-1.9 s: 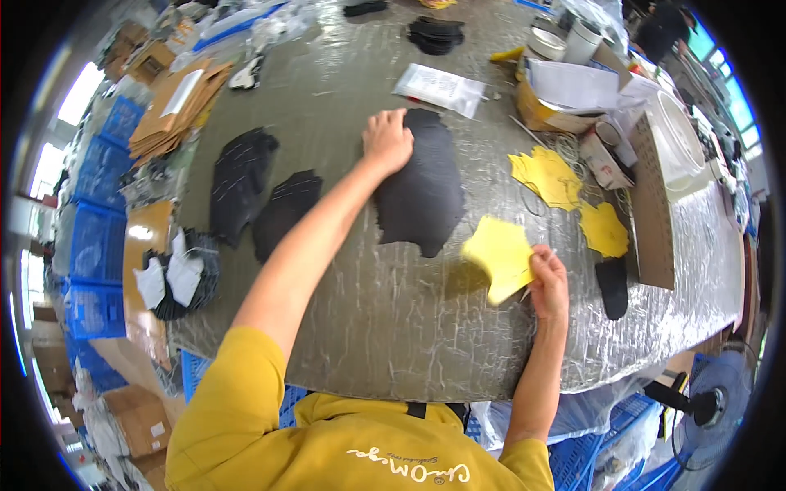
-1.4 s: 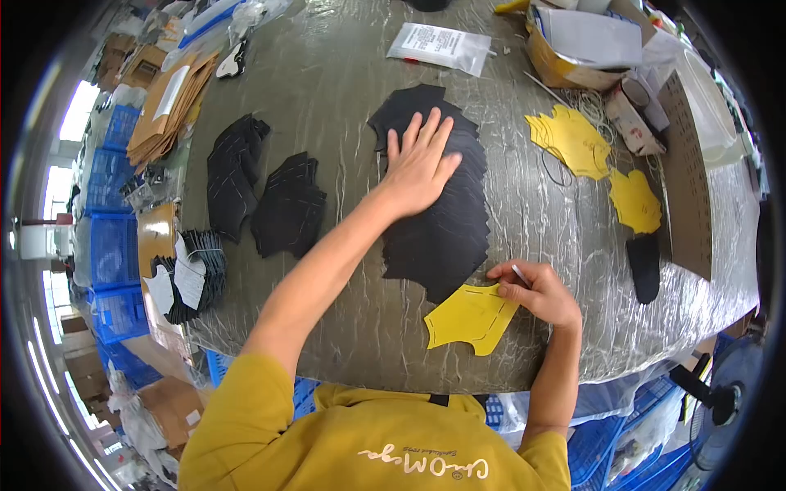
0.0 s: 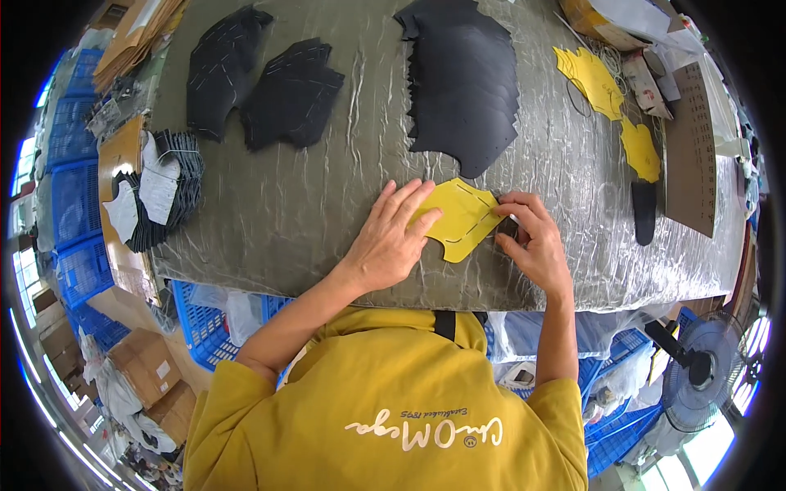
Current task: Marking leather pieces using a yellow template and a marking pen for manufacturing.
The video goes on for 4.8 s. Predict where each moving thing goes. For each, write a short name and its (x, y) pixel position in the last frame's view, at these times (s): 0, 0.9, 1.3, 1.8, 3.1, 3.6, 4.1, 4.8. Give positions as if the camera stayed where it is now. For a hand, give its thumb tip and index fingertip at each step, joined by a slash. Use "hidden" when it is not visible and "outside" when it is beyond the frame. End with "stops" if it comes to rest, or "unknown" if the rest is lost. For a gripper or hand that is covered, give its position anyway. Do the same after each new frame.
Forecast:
yellow slotted template: (457, 217) (456, 216) (455, 215) (454, 216) (453, 214) (436, 212) stops
white marking pen: (506, 211) (501, 213) (503, 213) (503, 213) (507, 192) (437, 212) (434, 207) (440, 189)
left hand: (417, 240)/(438, 212) (412, 235)/(437, 210) (409, 231)/(446, 218) (410, 229)/(446, 218) (433, 252)/(443, 218) (443, 259)/(441, 229) (445, 260)/(445, 231) (447, 254)/(443, 226)
right hand: (505, 233)/(501, 210) (501, 227)/(490, 205) (500, 224)/(488, 204) (499, 225)/(486, 204) (501, 220)/(491, 205) (436, 209)/(441, 207) (429, 202)/(436, 200) (435, 183)/(441, 186)

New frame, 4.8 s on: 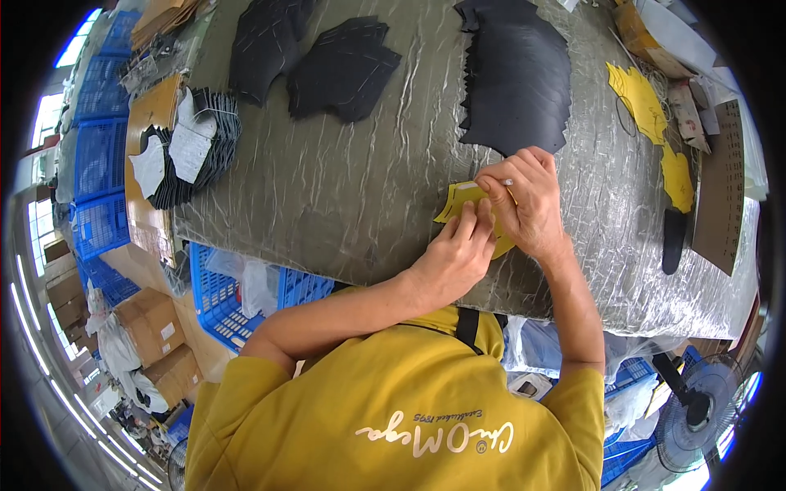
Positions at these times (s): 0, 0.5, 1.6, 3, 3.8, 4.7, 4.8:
yellow slotted template: (472, 209) (494, 212) (497, 211) (495, 215) (497, 213) (630, 148) (632, 155)
white marking pen: (486, 184) (546, 198) (516, 248) (600, 232) (559, 206) (606, 176) (607, 179)
left hand: (480, 252)/(481, 223) (467, 243)/(482, 214) (458, 234)/(484, 214) (464, 239)/(486, 217) (461, 232)/(484, 207) (299, 88)/(287, 63) (359, 93)/(357, 57)
right hand: (482, 178)/(487, 182) (550, 193)/(549, 197) (514, 246)/(521, 246) (575, 212)/(572, 211) (544, 205)/(547, 200) (634, 155)/(631, 137) (638, 162)/(633, 142)

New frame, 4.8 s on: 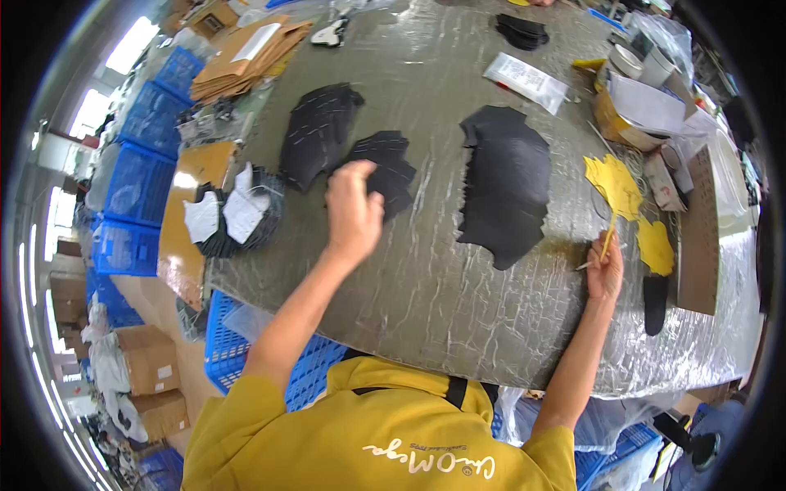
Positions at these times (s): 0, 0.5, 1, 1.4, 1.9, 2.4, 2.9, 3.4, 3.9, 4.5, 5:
yellow slotted template: (608, 239) (590, 234) (575, 262) (496, 301) (496, 295) (495, 299) (489, 302) (486, 295) stops
white marking pen: (586, 265) (573, 275) (603, 260) (546, 287) (529, 288) (545, 262) (525, 302) (525, 300) (526, 296) (527, 296) (504, 277)
black leather piece: (501, 234) (502, 244) (494, 295) (491, 272) hidden hidden hidden hidden hidden hidden hidden
left hand: (380, 201)/(381, 173) (479, 260)/(502, 231) (451, 313)/(468, 288) (465, 318)/(481, 291) (469, 306)/(481, 286) (461, 310)/(478, 289) (454, 314)/(475, 293) (451, 300)/(478, 291) (450, 297)/(478, 290) (466, 317)/(485, 295) (473, 320)/(486, 296)
right hand: (613, 244)/(609, 227) (599, 245)/(595, 234) (588, 257)/(584, 247) (534, 295)/(535, 277) (531, 309)/(523, 288) (542, 282)/(536, 258) (523, 318)/(520, 296) (519, 314)/(517, 292) (519, 311)/(516, 289) (524, 312)/(519, 290) (509, 273)/(508, 272)

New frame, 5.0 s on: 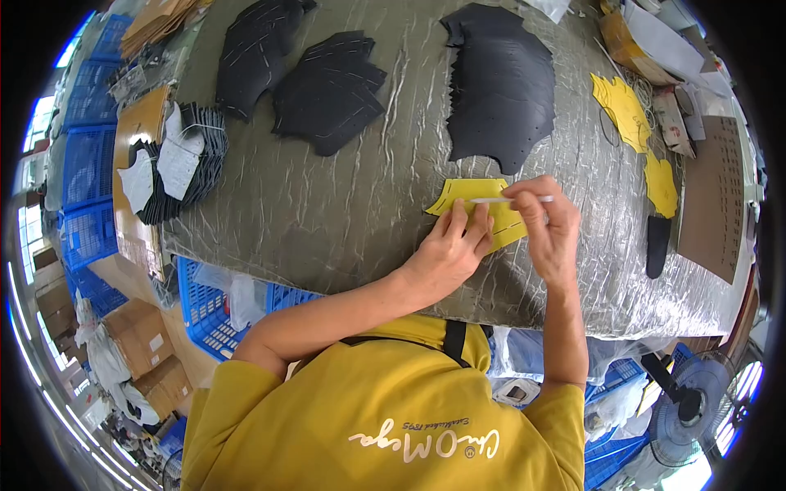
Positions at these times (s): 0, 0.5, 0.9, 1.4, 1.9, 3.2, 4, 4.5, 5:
white marking pen: (508, 200) (471, 204) (483, 183) (482, 183) (540, 206) (504, 252) (547, 237) (614, 180) (536, 215)
left hand: (467, 247)/(483, 220) (470, 250)/(479, 227) (476, 250)/(482, 221) (472, 250)/(480, 221) (460, 241)/(483, 218) (450, 233)/(483, 217) (448, 234)/(482, 218) (450, 235)/(480, 217) (451, 240)/(480, 219)
right hand: (515, 195)/(513, 193) (470, 203)/(473, 200) (484, 180)/(485, 182) (481, 180)/(483, 181) (544, 202)/(543, 204) (504, 248)/(507, 248) (550, 230)/(547, 233) (615, 179)/(606, 171) (530, 213)/(534, 210)

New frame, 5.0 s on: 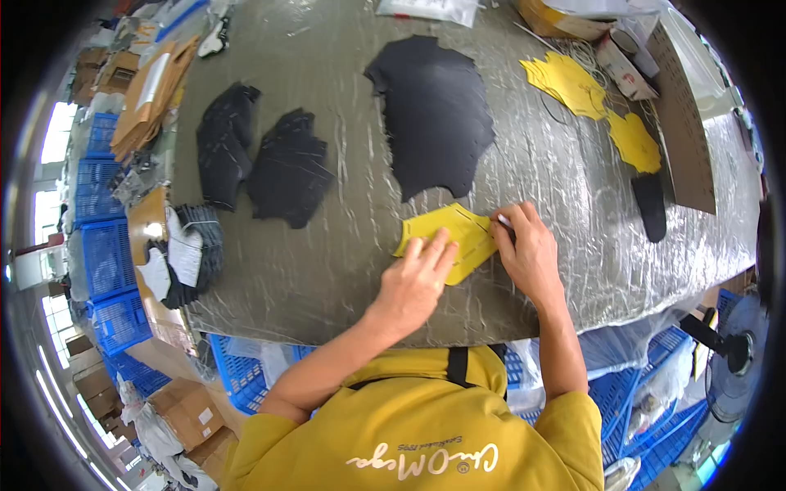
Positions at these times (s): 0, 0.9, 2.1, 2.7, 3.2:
yellow slotted template: (451, 239) (588, 122) (558, 127) (456, 246) (460, 248)
white marking pen: (505, 223) (562, 180) (556, 186) (509, 219) (505, 236)
black leather piece: hidden (459, 246) (287, 197) stops
black leather piece: (438, 166) (438, 166) (437, 164) (440, 193) (442, 215)
left hand: (430, 272)/(451, 246) (418, 241)/(419, 223) (419, 209)/(418, 200) (420, 278)/(428, 258) (419, 275)/(432, 263)
right hand: (497, 224)/(502, 219) (584, 143)/(577, 138) (571, 142)/(561, 131) (495, 228)/(497, 219) (504, 254)/(496, 229)

